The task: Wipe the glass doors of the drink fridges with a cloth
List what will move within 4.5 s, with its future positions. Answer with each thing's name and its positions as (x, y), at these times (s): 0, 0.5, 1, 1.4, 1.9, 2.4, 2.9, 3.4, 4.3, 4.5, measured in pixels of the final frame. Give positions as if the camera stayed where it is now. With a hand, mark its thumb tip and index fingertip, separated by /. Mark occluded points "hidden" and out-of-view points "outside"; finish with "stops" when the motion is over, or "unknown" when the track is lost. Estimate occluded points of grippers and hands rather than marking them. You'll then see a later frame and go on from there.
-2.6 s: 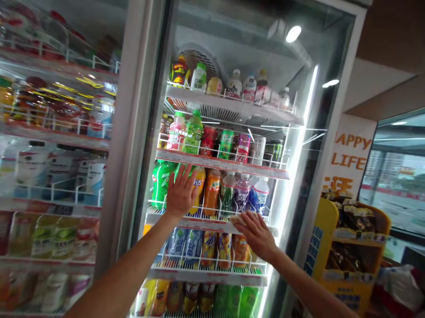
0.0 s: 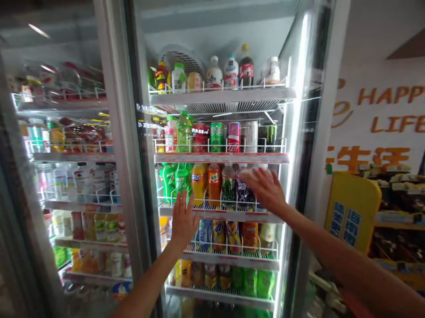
small white cloth: (252, 174) (283, 182) (278, 186) (234, 207) (181, 189) (156, 168) (162, 177) (212, 135) (226, 112) (266, 75)
left hand: (196, 211)/(195, 194) (207, 217)/(203, 200) (206, 223)/(204, 205) (180, 212)/(182, 196) (158, 204)/(156, 188) (137, 206)/(135, 189) (136, 207)/(133, 190) (170, 159)/(169, 142) (176, 131)/(170, 114) (175, 131)/(170, 114)
right hand: (258, 192)/(245, 184) (291, 199)/(279, 189) (288, 199)/(277, 189) (248, 207)/(232, 201) (190, 200)/(174, 191) (163, 184)/(148, 174) (171, 191)/(153, 183) (222, 154)/(211, 142) (233, 123)/(224, 111) (256, 98)/(259, 77)

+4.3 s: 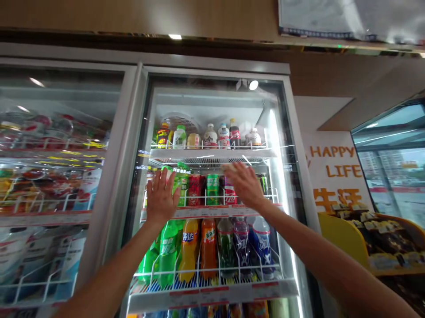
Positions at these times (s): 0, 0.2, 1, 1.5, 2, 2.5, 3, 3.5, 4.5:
small white cloth: (230, 170) (260, 146) (176, 153) (169, 153) (186, 157) (199, 167) (235, 179) (258, 189) (248, 198)
left hand: (180, 188)/(176, 172) (179, 188)/(176, 172) (194, 157)/(193, 148) (192, 155)/(190, 149) (200, 163)/(200, 153) (205, 176)/(207, 165) (228, 183)/(234, 175) (253, 193)/(260, 187) (238, 201)/(245, 194)
right hand: (237, 180)/(228, 170) (253, 161)/(254, 147) (266, 174)/(268, 160) (267, 174)/(269, 161) (267, 174)/(268, 161) (269, 177)/(269, 163) (271, 176)/(273, 163) stops

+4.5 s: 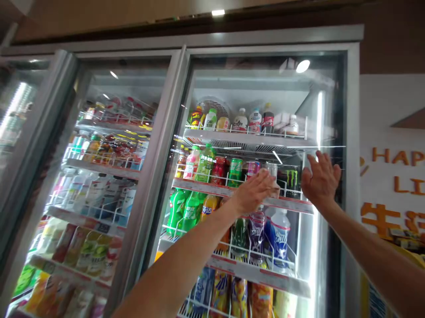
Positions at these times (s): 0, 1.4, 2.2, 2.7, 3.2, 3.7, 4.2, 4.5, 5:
small white cloth: (270, 185) (257, 185) (188, 162) (208, 166) (197, 162) (213, 170) (222, 175) (203, 178) (183, 184)
left hand: (258, 186)/(267, 180) (250, 193)/(260, 184) (202, 174)/(207, 163) (213, 176)/(218, 162) (210, 173)/(215, 161) (216, 179)/(221, 169) (224, 184)/(230, 175) (209, 188)/(217, 179) (196, 194)/(202, 183)
right hand: (304, 169)/(307, 156) (290, 178)/(301, 162) (292, 179)/(300, 163) (292, 179)/(300, 164) stops

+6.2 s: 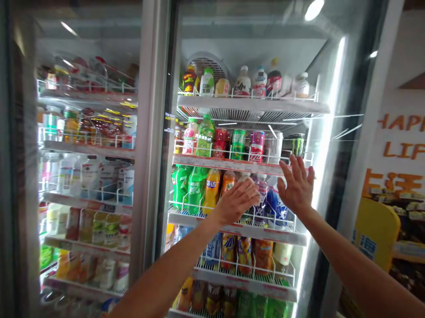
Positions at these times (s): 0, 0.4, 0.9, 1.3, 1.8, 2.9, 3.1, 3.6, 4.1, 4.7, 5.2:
small white cloth: (248, 188) (235, 168) (250, 170) (239, 144) (232, 139) (277, 172) (196, 136) (174, 160) (182, 177) (231, 210) (239, 212)
left hand: (239, 194)/(250, 187) (231, 176)/(240, 168) (241, 175)/(253, 168) (241, 159)/(250, 149) (235, 151)/(243, 140) (262, 176)/(274, 171) (209, 148)/(214, 135) (194, 170)/(197, 155) (194, 188)/(198, 174) (221, 213)/(234, 208) (230, 211)/(245, 207)
right hand: (277, 179)/(281, 161) (279, 179)/(282, 161) (279, 179)/(282, 161) (281, 179)/(281, 162) (282, 179)/(283, 162) (286, 180)/(284, 165) stops

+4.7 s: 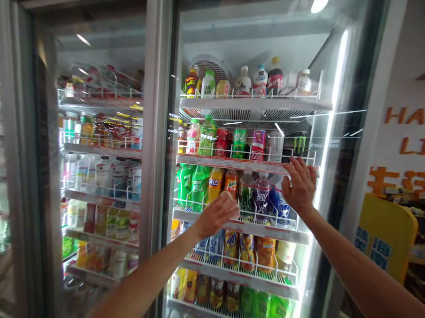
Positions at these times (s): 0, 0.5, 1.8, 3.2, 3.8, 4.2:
small white cloth: (230, 207) (238, 208) (234, 147) (263, 185) (233, 197) (233, 203)
left hand: (220, 209)/(233, 205) (229, 207)/(243, 204) (211, 168)/(206, 149) (203, 183)/(198, 167) stops
right hand: (285, 178)/(283, 165) (286, 178)/(283, 166) (241, 159)/(241, 144) (259, 199)/(262, 184) (242, 209)/(237, 196) (240, 217)/(238, 203)

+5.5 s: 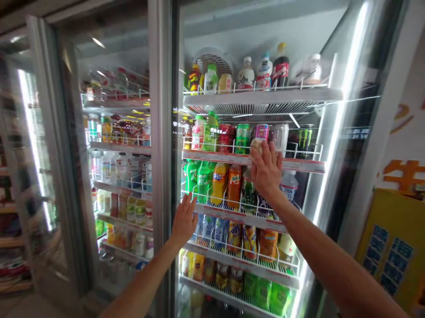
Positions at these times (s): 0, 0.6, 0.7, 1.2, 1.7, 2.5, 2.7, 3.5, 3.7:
small white cloth: (258, 148) (203, 177) (206, 182) (223, 205) (241, 229) (243, 212) (315, 209) (271, 186) (301, 172)
left hand: (195, 213)/(197, 198) (175, 212)/(178, 197) (172, 212)/(175, 197) (177, 210)/(178, 194) (215, 217)/(216, 201) (232, 223)/(237, 209) (217, 213)/(219, 199) (209, 189)/(206, 174) (209, 189)/(206, 175)
right hand: (250, 175)/(246, 159) (203, 192)/(195, 179) (194, 211)/(182, 203) (201, 221)/(187, 214) (253, 230)/(242, 221) (257, 224)/(253, 211) (292, 217)/(303, 204) (267, 195)/(270, 181) (283, 184)/(296, 170)

